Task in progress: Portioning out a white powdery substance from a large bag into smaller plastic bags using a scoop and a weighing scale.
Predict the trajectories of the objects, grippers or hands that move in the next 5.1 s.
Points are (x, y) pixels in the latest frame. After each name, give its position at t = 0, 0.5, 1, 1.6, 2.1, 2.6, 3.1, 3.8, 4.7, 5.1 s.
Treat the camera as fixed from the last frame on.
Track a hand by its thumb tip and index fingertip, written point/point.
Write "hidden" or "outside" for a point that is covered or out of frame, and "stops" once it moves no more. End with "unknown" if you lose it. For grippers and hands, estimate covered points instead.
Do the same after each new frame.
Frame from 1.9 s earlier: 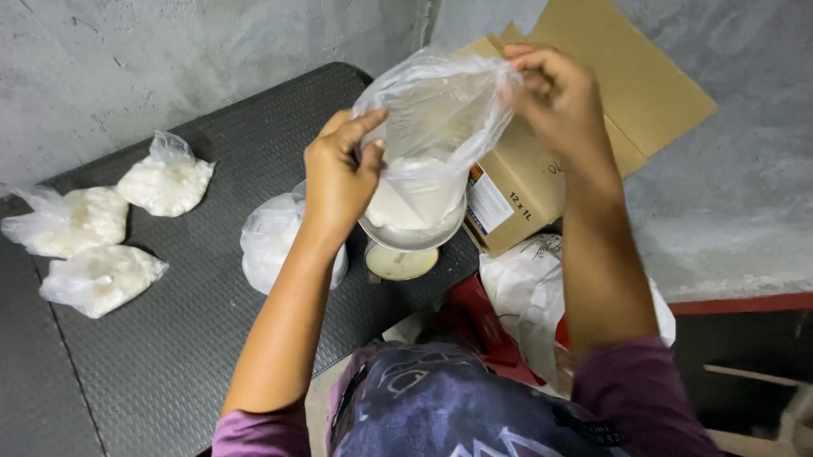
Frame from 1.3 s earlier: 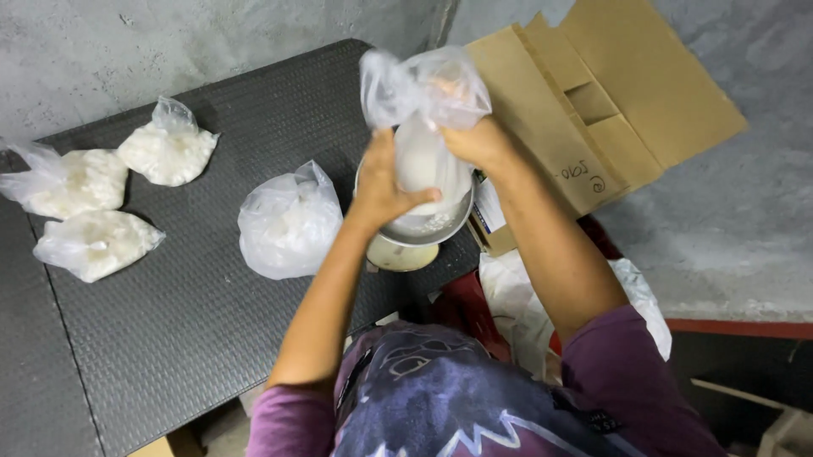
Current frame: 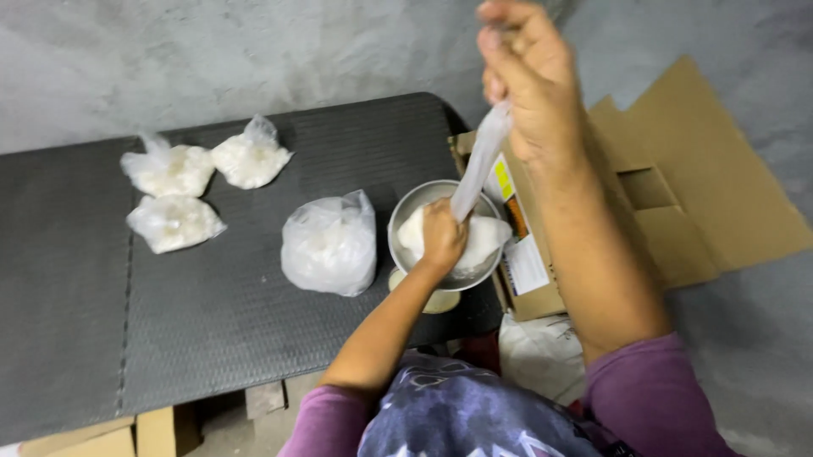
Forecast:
small clear plastic bag of white powder: (460, 239) (454, 240) (455, 239) (466, 234) (484, 232) (458, 247) stops
left hand: (470, 212)/(467, 210) (466, 218)/(468, 217) (480, 216)/(463, 223) (477, 211)/(479, 203) (477, 220)/(474, 221) (468, 218)/(474, 211) (458, 215)/(457, 187) (451, 222)/(443, 180) (449, 223)/(435, 179) (452, 219)/(446, 176)
right hand: (485, 34)/(486, 15) (489, 227)/(506, 220) (496, 221)/(496, 231) (456, 276)/(447, 280) (417, 207)/(422, 194) (469, 239)/(473, 228) (466, 223)/(467, 217) (467, 225)/(475, 217) (458, 223)/(462, 229) (460, 223)/(461, 222)

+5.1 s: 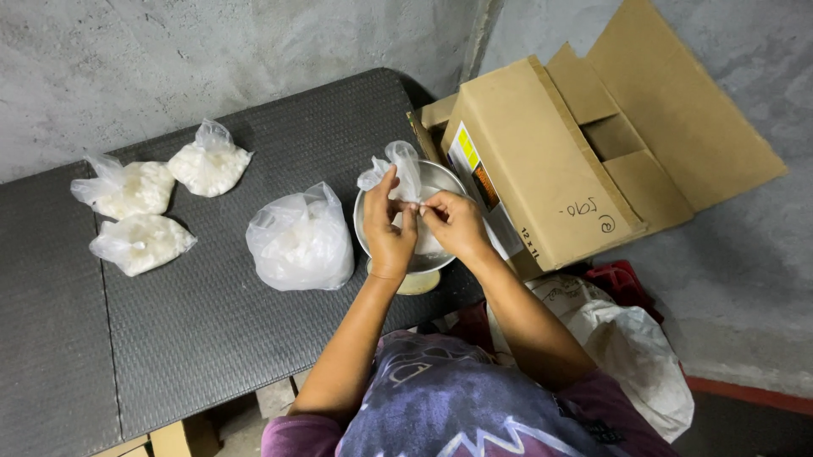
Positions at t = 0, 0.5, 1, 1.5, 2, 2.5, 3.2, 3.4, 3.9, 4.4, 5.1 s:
small clear plastic bag of white powder: (422, 231) (440, 224) (386, 236) (277, 274) (231, 301) (201, 290) (195, 281) stops
thin clear plastic bag: hidden hidden hidden hidden hidden hidden hidden hidden (326, 226) (295, 239) (358, 347)
left hand: (410, 208)/(392, 165) (427, 209)/(417, 185) (335, 223)/(330, 209) (224, 282)/(220, 275) (195, 301)/(194, 292) (174, 288)/(170, 276) (254, 228)/(257, 218) (336, 231)/(344, 214) (337, 251)/(336, 236) (289, 240)/(286, 238) (350, 356)/(356, 354)
right hand: (422, 208)/(424, 207) (437, 185)/(436, 184) (339, 208)/(334, 210) (232, 260)/(230, 262) (195, 286)/(196, 289) (171, 277)/(173, 279) (292, 255)/(291, 237) (355, 260)/(354, 239) (357, 306)/(360, 271) (374, 299)/(371, 277) (374, 334)/(372, 298)

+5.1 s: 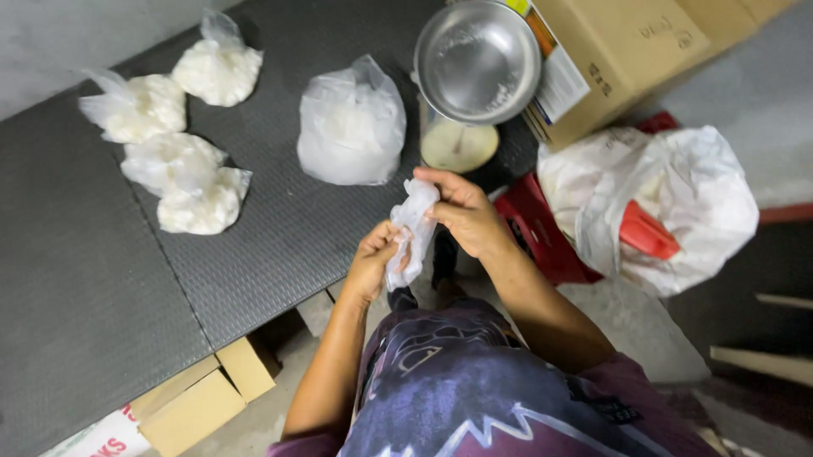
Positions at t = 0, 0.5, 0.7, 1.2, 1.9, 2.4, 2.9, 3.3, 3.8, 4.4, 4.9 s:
thin clear plastic bag: (410, 228) (475, 243) (499, 237) (510, 268) (563, 272) (553, 260) (541, 245) (500, 257) (511, 269) (528, 265) (519, 263)
left hand: (402, 240)/(407, 238) (452, 251)/(449, 239) (450, 232)/(451, 235) (478, 226)/(484, 231) (538, 263)/(543, 266) (505, 244)/(520, 243) (487, 268)/(491, 255) (471, 233)/(483, 229) (483, 222)/(484, 227) (490, 257)/(496, 250) (482, 258)/(486, 247)
right hand: (428, 209)/(418, 173) (522, 209)/(526, 195) (588, 201)/(592, 200) (534, 316)/(542, 287) (596, 277)/(590, 272) (602, 264)/(591, 265) (597, 229)/(576, 227) (529, 269)/(517, 260) (532, 279)/(534, 248) (564, 254)/(550, 242) (565, 243)/(549, 239)

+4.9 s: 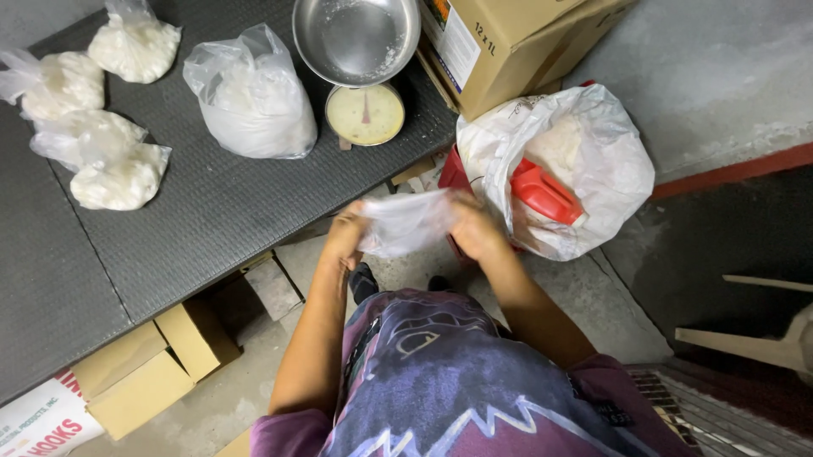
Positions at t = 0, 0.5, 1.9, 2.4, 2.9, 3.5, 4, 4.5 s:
thin clear plastic bag: (406, 222) (415, 216) (363, 56) (357, 49) (360, 58) (370, 49) (343, 53) (343, 53)
left hand: (373, 219)/(377, 208) (377, 203)/(382, 189) (300, 54)/(304, 10) (311, 45)/outside (314, 67)/(310, 21) (333, 76)/(319, 29) (297, 16)/outside (529, 161)/(522, 135)
right hand: (445, 199)/(434, 197) (443, 216)/(441, 211) (422, 42)/(394, 21) (399, 42)/outside (377, 47)/(366, 5) (344, 74)/(343, 66) (340, 63)/(335, 48) (597, 190)/(606, 177)

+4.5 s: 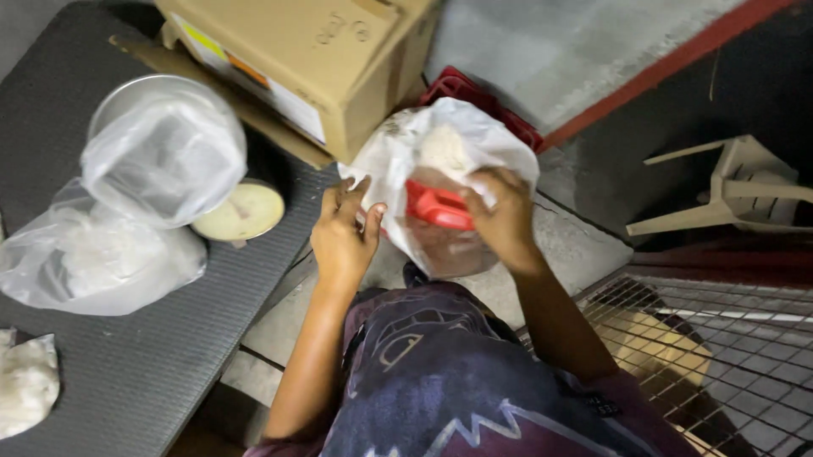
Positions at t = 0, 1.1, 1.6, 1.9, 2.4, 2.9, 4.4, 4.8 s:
thin clear plastic bag: (163, 159) (163, 159) (163, 159) (163, 159) (163, 159) (163, 159) (163, 159) (185, 173)
red plastic scoop: (441, 207) (441, 207) (471, 201) (458, 200) (448, 203) (460, 201) (227, 187) (169, 180)
left hand: (383, 205)/(367, 182) (386, 197)/(379, 212) (394, 202)/(389, 212) (396, 204)/(390, 212) (399, 205)/(392, 216) (403, 217)/(388, 207) (139, 248)/(96, 232) (145, 232)/(112, 214)
right hand: (462, 194)/(465, 177) (484, 176)/(497, 154) (488, 195)/(484, 172) (475, 196)/(469, 189) (456, 214)/(462, 207) (469, 215)/(479, 204) (258, 202)/(266, 189) (177, 187)/(166, 166)

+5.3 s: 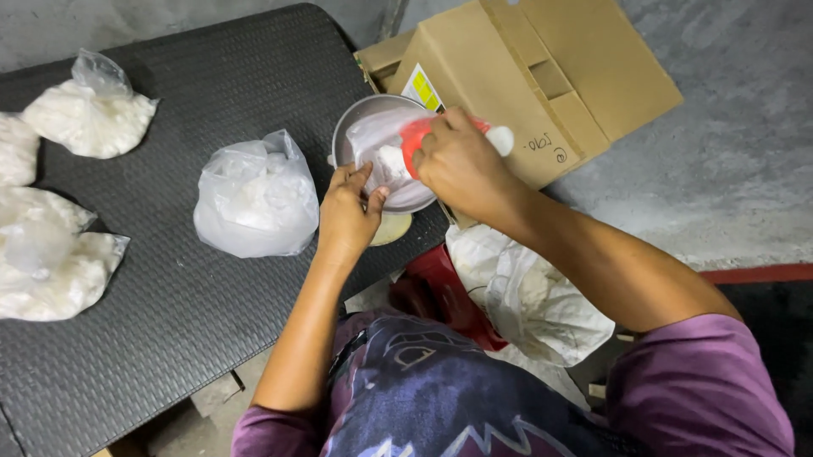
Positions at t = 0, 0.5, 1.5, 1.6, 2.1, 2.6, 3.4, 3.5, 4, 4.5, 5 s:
red plastic scoop: (423, 142) (453, 157) (634, 305) (612, 305) (566, 279) (552, 274) (623, 318) (626, 317) (561, 272) (490, 218) (428, 181)
large white sack of powder: (531, 292) (531, 292) (531, 292) (531, 292) (542, 280) stops
left hand: (385, 192)/(370, 165) (386, 188)/(372, 150) (569, 302)/(581, 286) (567, 305)/(579, 288) (557, 308)/(575, 280) (562, 310)/(580, 282) (559, 303)/(576, 277) (560, 298)/(577, 274) (486, 261)/(500, 229) (389, 226)/(383, 194) (365, 211)/(358, 176)
right hand: (436, 166)/(441, 158) (478, 184)/(488, 176) (649, 329)/(658, 332) (624, 322)/(631, 325) (576, 290)/(573, 287) (561, 289)/(556, 283) (640, 348)/(647, 349) (644, 348)/(653, 348) (589, 298)/(603, 296) (520, 235)/(532, 235) (451, 192)/(458, 180)

